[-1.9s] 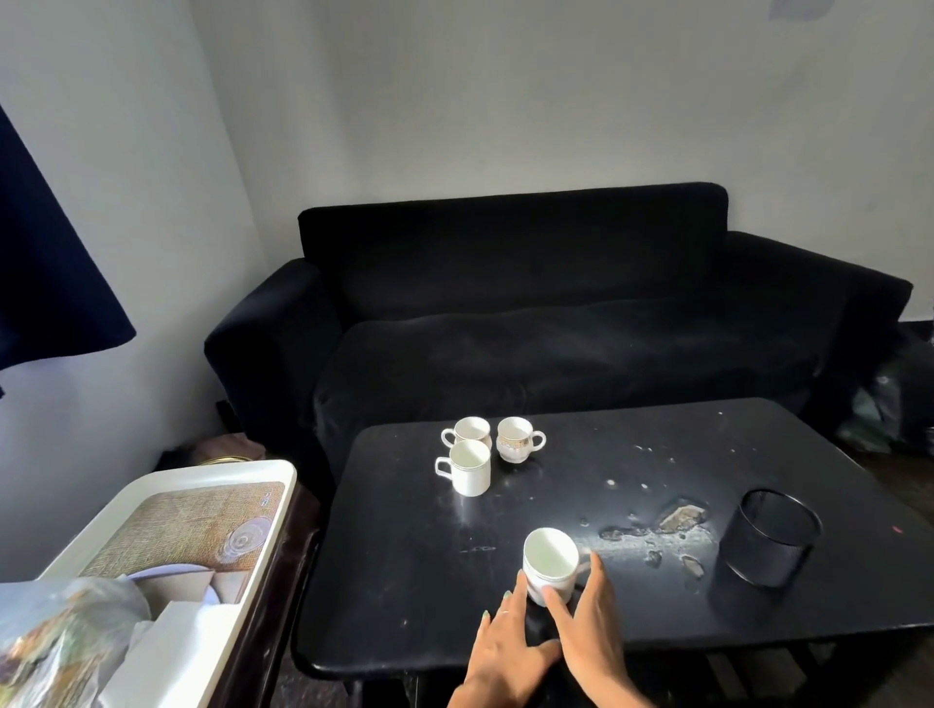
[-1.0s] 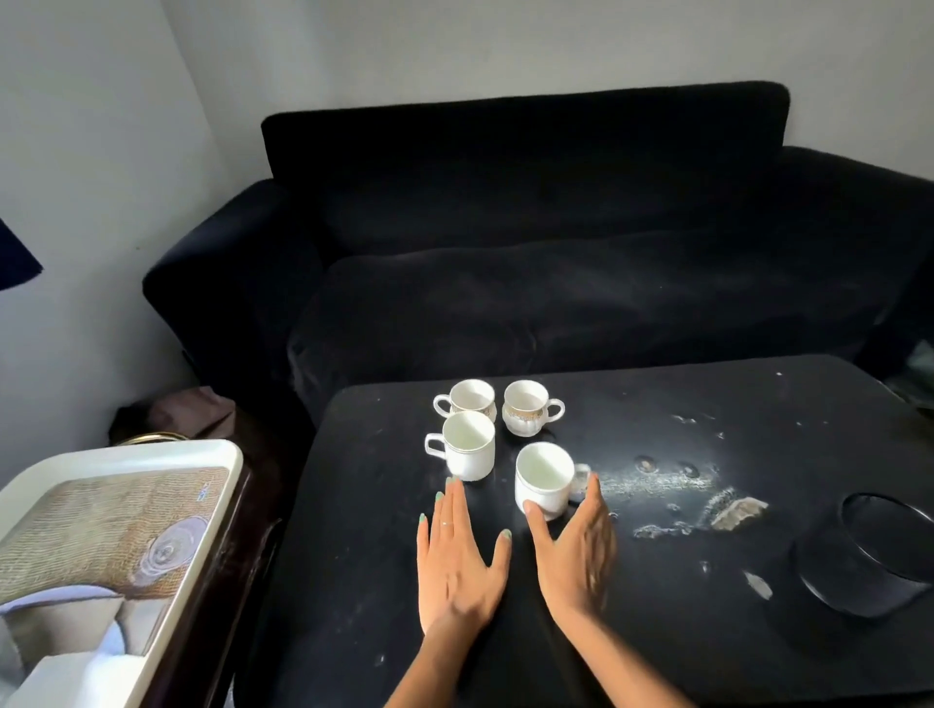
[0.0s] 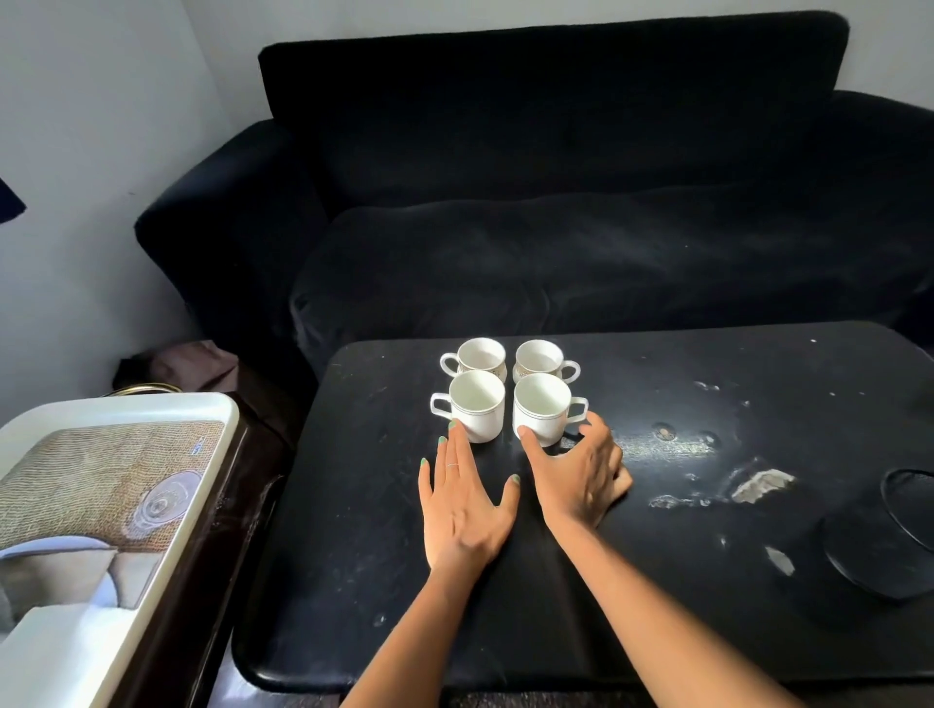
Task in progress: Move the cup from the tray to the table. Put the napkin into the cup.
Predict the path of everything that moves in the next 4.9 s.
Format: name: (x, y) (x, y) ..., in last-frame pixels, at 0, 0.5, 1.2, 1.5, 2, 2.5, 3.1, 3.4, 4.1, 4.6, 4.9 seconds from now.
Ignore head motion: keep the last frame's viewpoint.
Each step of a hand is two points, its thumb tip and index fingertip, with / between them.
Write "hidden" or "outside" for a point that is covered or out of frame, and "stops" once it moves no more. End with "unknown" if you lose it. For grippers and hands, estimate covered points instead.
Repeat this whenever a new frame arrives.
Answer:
bunch of white paper napkins: (58, 657) (58, 657) (58, 657) (58, 657) (58, 657) (58, 657) (44, 684) (45, 629) (111, 623) (78, 662) (10, 684)
left hand: (510, 470)/(449, 416) (503, 505)/(437, 458) (430, 619)/(362, 533) (271, 651)/(190, 547) outside/(64, 672) outside/(107, 693) outside outside outside/(47, 619) outside/(45, 598) outside/(44, 598)
right hand: (524, 428)/(586, 415) (534, 491)/(564, 460) (433, 619)/(477, 532) (292, 664)/(348, 547) outside/(124, 616) (42, 667)/(77, 585) (43, 687)/(32, 679) (23, 644)/(13, 656) (46, 707)/(67, 664) (96, 692)/outside outside

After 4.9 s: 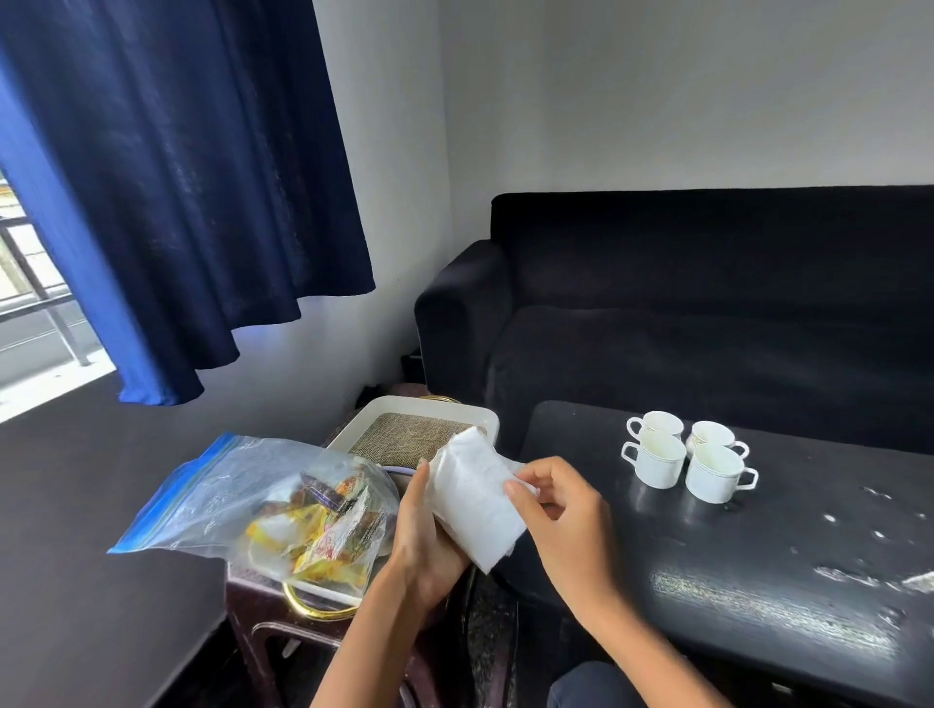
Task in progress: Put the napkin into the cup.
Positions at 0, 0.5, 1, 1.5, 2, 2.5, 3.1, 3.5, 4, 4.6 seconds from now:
bunch of white paper napkins: (477, 496) (476, 492) (481, 495) (483, 494) (501, 513) (612, 502) (930, 509) outside outside outside
left hand: (428, 459)/(485, 466) (412, 453)/(489, 457) (490, 475)/(516, 482) (478, 478)/(483, 481) (471, 461)/(503, 489) (599, 536)/(629, 518) (903, 536)/outside outside outside outside
right hand: (509, 485)/(511, 490) (512, 462)/(513, 459) (517, 473)/(518, 472) (531, 452)/(542, 437) (523, 508)/(535, 510) (641, 498)/(644, 505) outside outside outside outside

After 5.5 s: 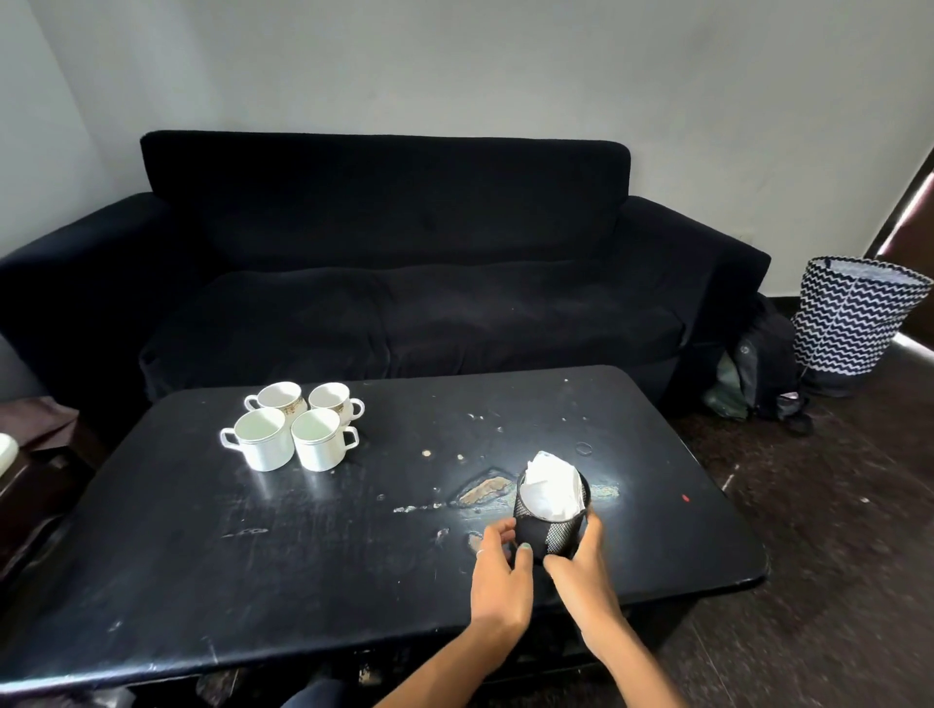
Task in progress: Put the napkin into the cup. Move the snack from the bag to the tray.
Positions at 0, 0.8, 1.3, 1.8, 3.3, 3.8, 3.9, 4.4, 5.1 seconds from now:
bunch of white paper napkins: (552, 493) (506, 488) (486, 483) (418, 422) (405, 381) stops
black mesh cup holder: (550, 518) (502, 500) (484, 493) (419, 432) (408, 387) stops
left hand: (522, 545)/(519, 519) (457, 523)/(452, 493) (457, 551)/(437, 495) (404, 476)/(380, 438) (403, 430)/(375, 401) (404, 426)/(375, 401) (402, 427)/(375, 403) (388, 537)/(399, 528) (7, 593)/(3, 512)
right hand: (548, 565)/(574, 501) (504, 558)/(540, 512) (453, 544)/(507, 495) (391, 461)/(441, 428) (422, 428)/(431, 391) (430, 425)/(441, 395) (433, 431)/(440, 403) (389, 507)/(397, 494) (38, 588)/(67, 511)

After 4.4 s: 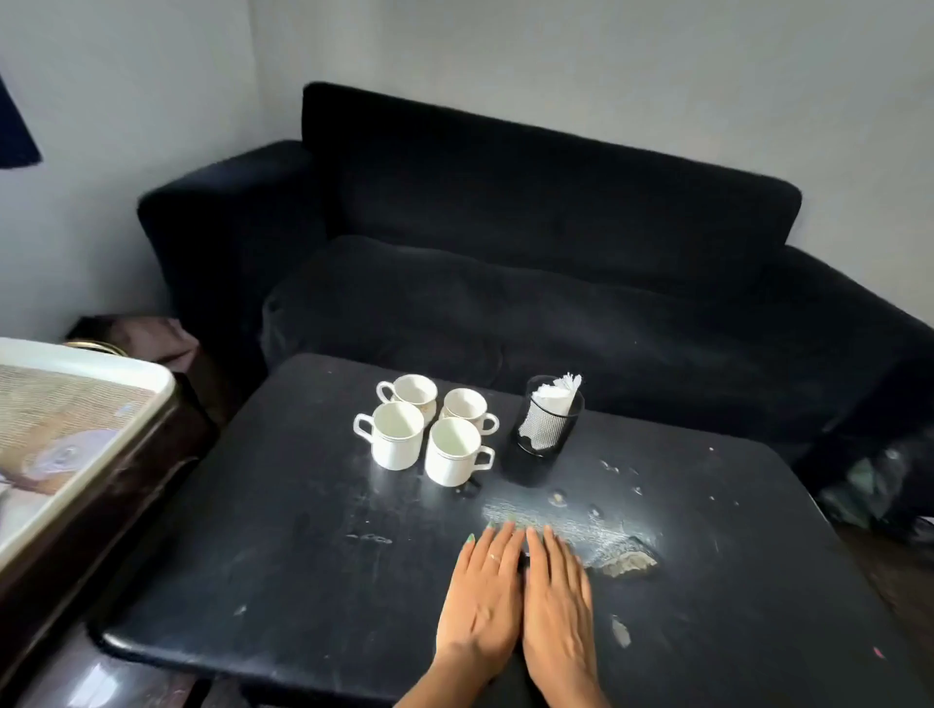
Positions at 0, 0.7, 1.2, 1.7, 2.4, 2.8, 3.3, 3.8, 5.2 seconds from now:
left hand: (526, 596)/(529, 583) (188, 582)/(196, 486) outside outside outside outside outside outside outside
right hand: (532, 561)/(531, 542) (221, 587)/(254, 501) outside outside outside outside outside outside outside

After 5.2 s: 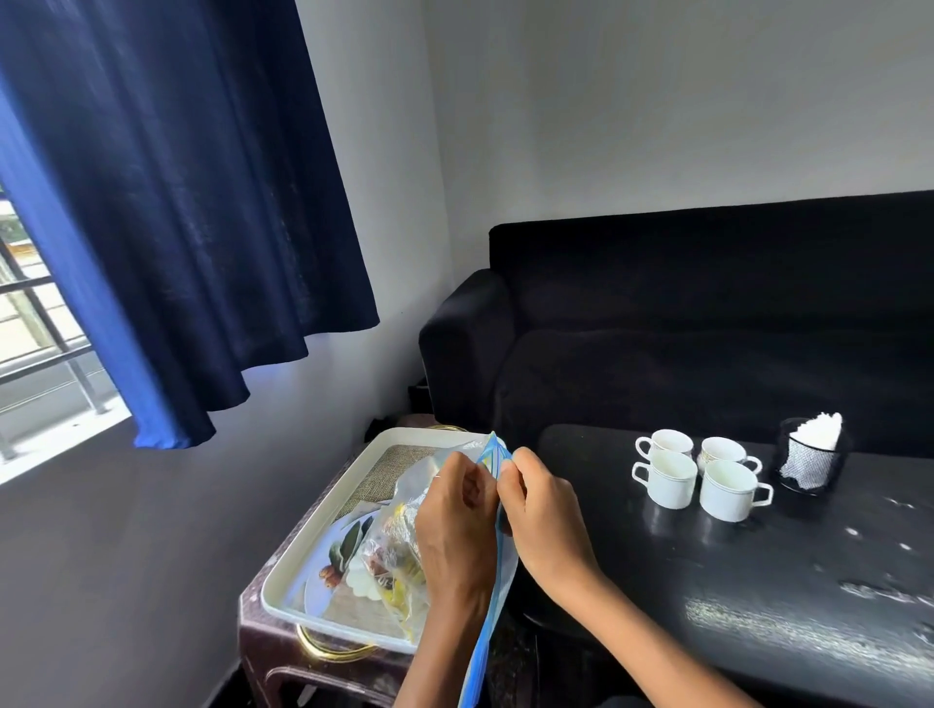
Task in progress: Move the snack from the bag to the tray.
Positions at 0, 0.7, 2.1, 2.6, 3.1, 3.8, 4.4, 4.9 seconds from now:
clear zip bag with blue seal: (435, 540) (435, 539) (436, 539) (443, 524) (444, 522) (455, 511) (452, 505) (460, 497)
left hand: (484, 475)/(476, 503) (470, 495)/(474, 508) (487, 486)/(481, 472) (492, 532)/(502, 526) (463, 523)/(468, 516) (503, 538)/(506, 542) (470, 521)/(476, 531) (486, 538)/(491, 548)
right hand: (507, 463)/(519, 496) (493, 498)/(509, 503) (497, 520)/(494, 520) (500, 530)/(494, 524) (519, 535)/(509, 530) (507, 536)/(503, 523) (499, 542)/(510, 557) (516, 547)/(514, 544)

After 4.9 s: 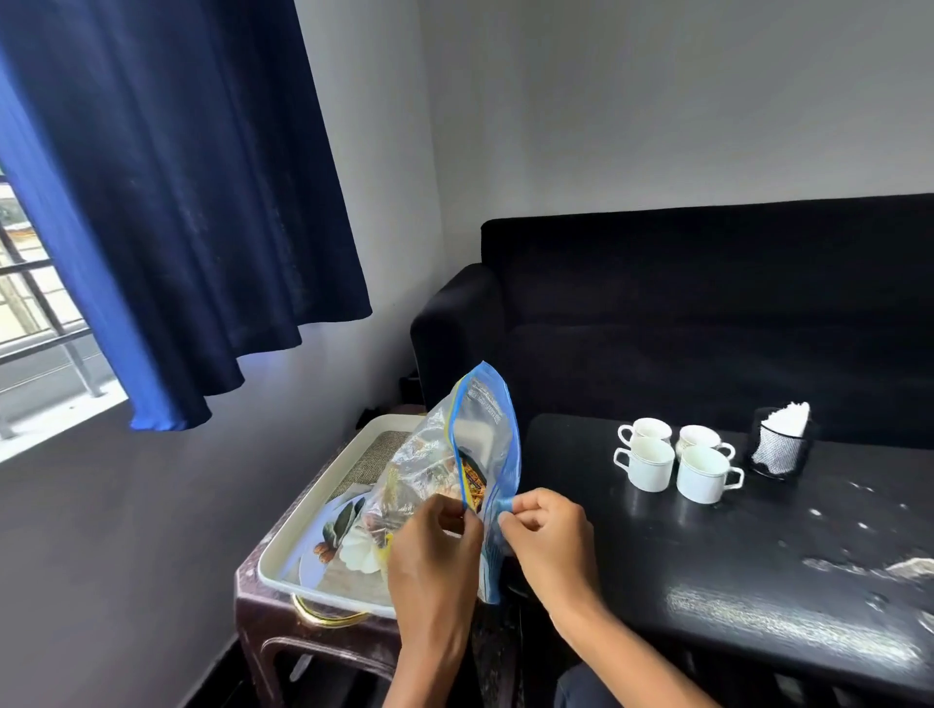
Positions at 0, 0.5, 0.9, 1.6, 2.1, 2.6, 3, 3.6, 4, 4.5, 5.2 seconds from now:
clear zip bag with blue seal: (450, 472) (459, 468) (443, 464) (436, 460) (426, 471) (408, 460) (399, 462) (414, 464) (424, 464) (429, 474) (385, 463)
green snack packet: (470, 482) (458, 477) (455, 471) (442, 462) (483, 396) (513, 372) (443, 430) (422, 431) hidden hidden hidden
maroon and orange snack packet: hidden hidden hidden hidden (440, 489) (420, 485) (417, 476) (421, 481) (439, 491) (451, 500) (389, 458)
left hand: (473, 508)/(478, 517) (421, 501)/(426, 507) (434, 494)/(435, 505) (424, 486)/(426, 498) (403, 483)/(410, 493) (361, 488)/(364, 492) (354, 487)/(356, 487) (370, 490)/(372, 491) (410, 482)/(409, 486) (411, 478)/(411, 480) (372, 478)/(371, 471)
right hand: (501, 518)/(500, 515) (533, 517)/(533, 503) (457, 461)/(453, 429) (453, 448)/(453, 419) (513, 399)/(517, 369) (536, 366)/(549, 371) (457, 429)/(466, 433) (492, 387)/(480, 379) (437, 452)/(414, 454) (418, 498)/(436, 489) (391, 457)/(382, 428)

